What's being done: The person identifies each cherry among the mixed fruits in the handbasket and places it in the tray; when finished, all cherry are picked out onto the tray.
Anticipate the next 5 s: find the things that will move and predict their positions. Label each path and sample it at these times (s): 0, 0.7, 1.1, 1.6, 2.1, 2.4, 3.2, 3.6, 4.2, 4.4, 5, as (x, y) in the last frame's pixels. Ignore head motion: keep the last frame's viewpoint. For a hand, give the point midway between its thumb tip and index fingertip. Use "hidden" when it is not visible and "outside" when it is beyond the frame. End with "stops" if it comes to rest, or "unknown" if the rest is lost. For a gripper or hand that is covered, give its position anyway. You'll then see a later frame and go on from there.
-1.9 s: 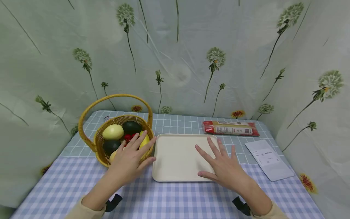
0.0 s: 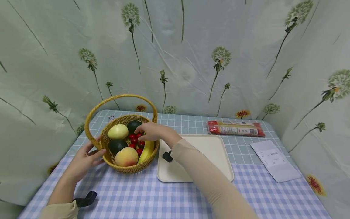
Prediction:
red cherry: (138, 136) hidden hidden hidden (136, 136) (137, 133) (160, 129) (175, 135) (170, 142) stops
right hand: (134, 137) (133, 137) (133, 139) (135, 140) (135, 139) (134, 136) (155, 133) (170, 138) (166, 145) (165, 145) (164, 137)

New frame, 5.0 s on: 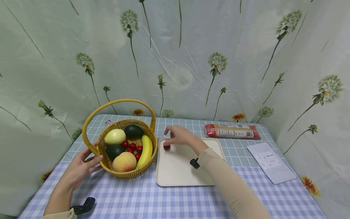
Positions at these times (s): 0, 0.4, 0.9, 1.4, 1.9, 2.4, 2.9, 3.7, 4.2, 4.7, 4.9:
red cherry: (133, 146) (133, 146) (133, 146) (133, 146) hidden hidden hidden (132, 139) (137, 136) (149, 132) (157, 130)
right hand: (163, 141) (156, 133) (135, 140) (127, 145) (128, 148) (128, 149) (130, 149) (129, 144) (133, 139) (144, 135) (152, 133)

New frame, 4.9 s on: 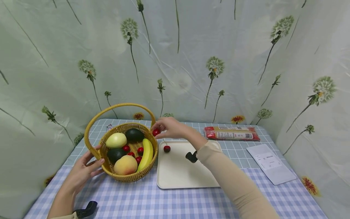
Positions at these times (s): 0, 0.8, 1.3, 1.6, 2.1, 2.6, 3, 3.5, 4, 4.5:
red cherry: (156, 132) (179, 144) (177, 147) stops
right hand: (152, 135) (176, 147) (174, 150) (175, 151) (174, 149) (164, 137) (146, 139) (132, 147) (129, 150) (133, 155)

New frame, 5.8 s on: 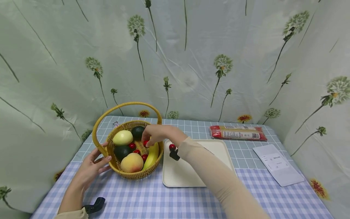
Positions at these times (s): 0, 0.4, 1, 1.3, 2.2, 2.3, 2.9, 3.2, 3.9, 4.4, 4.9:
red cherry: (147, 144) (158, 140) (185, 139) (191, 141) (190, 146) stops
right hand: (142, 145) (154, 142) (182, 141) (188, 143) (188, 147) (187, 147) (186, 142) (171, 139) (139, 151) (139, 157) (141, 160)

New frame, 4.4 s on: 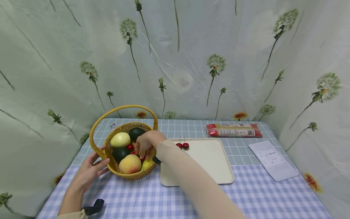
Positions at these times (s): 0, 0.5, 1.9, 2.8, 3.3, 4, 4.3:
red cherry: hidden hidden hidden (140, 152) (152, 147) (185, 143) (193, 144)
right hand: (136, 158) (138, 161) (139, 161) (137, 155) (149, 150) (182, 146) (190, 146)

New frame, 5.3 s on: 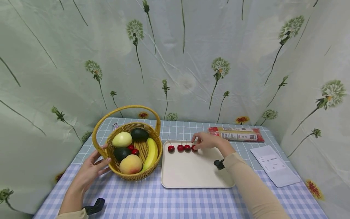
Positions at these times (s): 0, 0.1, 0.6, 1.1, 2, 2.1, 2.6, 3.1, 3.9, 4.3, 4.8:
red cherry: (131, 148) (131, 148) (131, 148) (131, 148) (131, 148) hidden hidden hidden hidden (138, 141) (148, 139)
right hand: (191, 147) (190, 145) (163, 142) (142, 144) (127, 148) (127, 149) (128, 150) (131, 153) (133, 150) (136, 144) (144, 142)

